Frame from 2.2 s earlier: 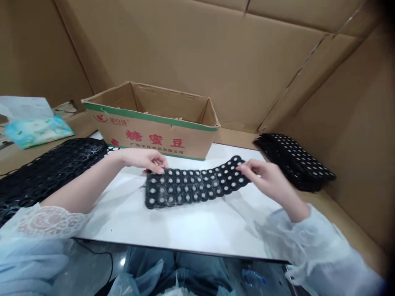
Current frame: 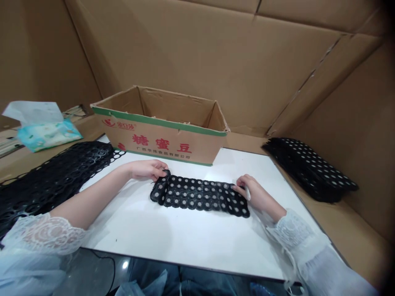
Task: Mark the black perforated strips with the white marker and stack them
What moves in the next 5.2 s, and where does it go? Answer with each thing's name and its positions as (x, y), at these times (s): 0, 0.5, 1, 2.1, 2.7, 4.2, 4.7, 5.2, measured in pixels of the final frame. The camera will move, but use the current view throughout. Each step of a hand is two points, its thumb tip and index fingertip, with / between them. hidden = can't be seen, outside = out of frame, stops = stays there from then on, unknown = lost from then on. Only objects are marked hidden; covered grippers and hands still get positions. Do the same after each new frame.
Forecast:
black perforated strip: (199, 195) (209, 200) (209, 199) (211, 199) (219, 192) stops
white marker: (248, 192) (227, 179) (199, 180) (204, 177) (180, 170) (195, 173) (193, 172) (195, 175)
left hand: (168, 176)/(168, 177) (178, 184)/(171, 189) (179, 180)/(171, 183) (177, 172)/(171, 177) (181, 163)/(176, 165) (197, 172)/(205, 175) (196, 168)/(201, 174) (199, 170)/(202, 180)
right hand: (236, 186)/(240, 188) (225, 164)/(214, 175) (189, 177)/(191, 179) (193, 172)/(195, 184) (193, 173)/(188, 170) (191, 179)/(189, 185) stops

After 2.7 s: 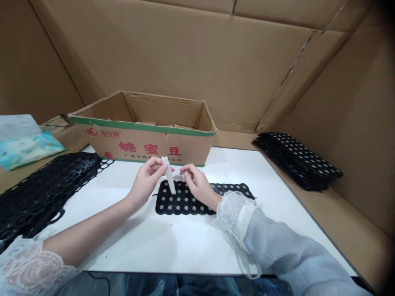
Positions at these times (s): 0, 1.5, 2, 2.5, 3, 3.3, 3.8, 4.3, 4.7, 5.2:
white marker: (169, 175) (185, 177) (182, 175) (185, 178) (184, 177) (183, 174) (181, 173) (181, 166) (183, 165) (196, 170)
left hand: (169, 167)/(165, 170) (187, 175)/(196, 177) (185, 171)/(191, 177) (188, 173)/(193, 182) (187, 175)/(188, 185) (187, 169)/(191, 178) (183, 171)/(187, 179) (181, 165)/(187, 167) (177, 164)/(177, 164) (181, 172)/(179, 171)
right hand: (183, 176)/(179, 174) (182, 182)/(181, 189) (180, 180)/(179, 187) (182, 181)/(180, 187) (181, 184)/(183, 191) (181, 178)/(180, 185) (178, 179)/(177, 186) (182, 174)/(180, 178) (191, 169)/(182, 165) (187, 170)/(184, 169)

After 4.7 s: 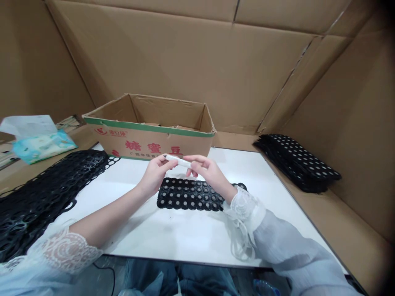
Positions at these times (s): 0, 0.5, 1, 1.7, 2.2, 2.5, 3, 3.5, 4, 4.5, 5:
black perforated strip: (202, 196) (202, 196) (203, 197) (203, 197) (204, 192) (205, 193) (204, 193) (206, 193) (207, 187) stops
white marker: (183, 163) (195, 168) (188, 179) (193, 175) (195, 171) (196, 173) (197, 174) (197, 185) (196, 176) (196, 177) (192, 183)
left hand: (178, 162)/(178, 162) (181, 170)/(179, 169) (165, 188)/(162, 184) (170, 182)/(176, 174) (173, 177)/(171, 182) (174, 179)/(176, 182) (174, 179)/(178, 184) (174, 179)/(171, 188) (173, 173)/(174, 181) (171, 178)/(172, 183) (170, 176)/(170, 182)
right hand: (190, 167)/(183, 163) (186, 168)/(184, 167) (177, 184)/(180, 186) (181, 179)/(182, 185) (184, 172)/(188, 180) (184, 173)/(189, 179) (186, 172)/(190, 182) (180, 179)/(185, 188) (181, 171)/(183, 181) (181, 175)/(182, 185) (175, 179)/(178, 186)

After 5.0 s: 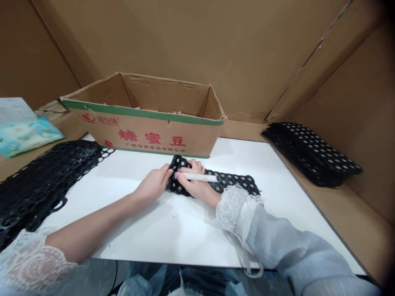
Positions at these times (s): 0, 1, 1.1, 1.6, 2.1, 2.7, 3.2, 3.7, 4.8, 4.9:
white marker: (196, 177) (194, 174) (193, 174) (187, 173) (201, 161) (201, 172) (203, 172) (205, 172) (213, 177) (211, 174)
small black scrap: hidden hidden hidden hidden hidden hidden hidden hidden (113, 109) (121, 78)
left hand: (172, 170)/(172, 176) (172, 173)/(163, 181) (172, 171)/(164, 179) (171, 171)/(165, 179) (168, 168)/(165, 174) (174, 169)/(169, 155) (179, 167)/(182, 161) (177, 169)/(181, 164) (121, 116)/(125, 115) (121, 83)/(123, 81)
right hand: (178, 173)/(180, 180) (177, 172)/(179, 181) (176, 172)/(177, 181) (174, 172)/(178, 180) (191, 151)/(189, 159) (191, 158)/(188, 162) (193, 157)/(188, 163) (196, 158)/(189, 164) (199, 159)/(196, 167) (199, 160)/(196, 167)

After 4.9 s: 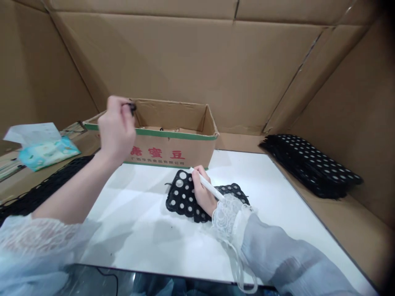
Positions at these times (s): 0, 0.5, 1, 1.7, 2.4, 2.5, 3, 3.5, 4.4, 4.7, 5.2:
white marker: (207, 185) (210, 187) (208, 188) (206, 186) (207, 182) (210, 185) (212, 185) (206, 187) (204, 181) (201, 185) (192, 190)
small black scrap: hidden hidden hidden hidden (163, 177) (151, 167) hidden hidden hidden hidden hidden
left hand: (131, 112)/(133, 109) (174, 180)/(171, 173) (182, 193)/(181, 184) (173, 186)/(175, 186) (165, 171)/(163, 177) (150, 160)/(149, 164) (155, 121)/(152, 118) (175, 176)/(172, 184) (171, 177)/(170, 181) (172, 176)/(169, 184) (173, 182)/(170, 189)
right hand: (196, 172)/(194, 179) (199, 171)/(196, 177) (199, 171)/(196, 177) (195, 170)/(193, 176) (198, 168)/(196, 175) (200, 169)/(199, 176) (202, 171)/(199, 179) (191, 176)/(192, 187) (186, 175)/(187, 183) (184, 181)/(188, 191) (178, 181)/(179, 189)

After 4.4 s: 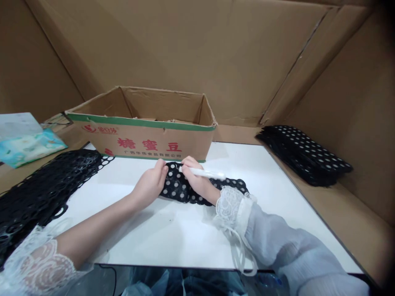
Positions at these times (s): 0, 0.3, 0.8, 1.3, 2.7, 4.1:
white marker: (203, 173) (200, 178) (190, 183) (192, 178) (186, 182) (194, 171)
left hand: (168, 170)/(167, 174) (169, 169)/(167, 177) (170, 175)/(167, 182) (168, 167)/(166, 176) (167, 184)/(163, 180) (159, 181)/(162, 178)
right hand: (183, 168)/(186, 176) (182, 174)/(187, 184) (176, 174)/(177, 182) (176, 180)/(179, 189) (169, 185)/(173, 191) (181, 169)/(181, 180)

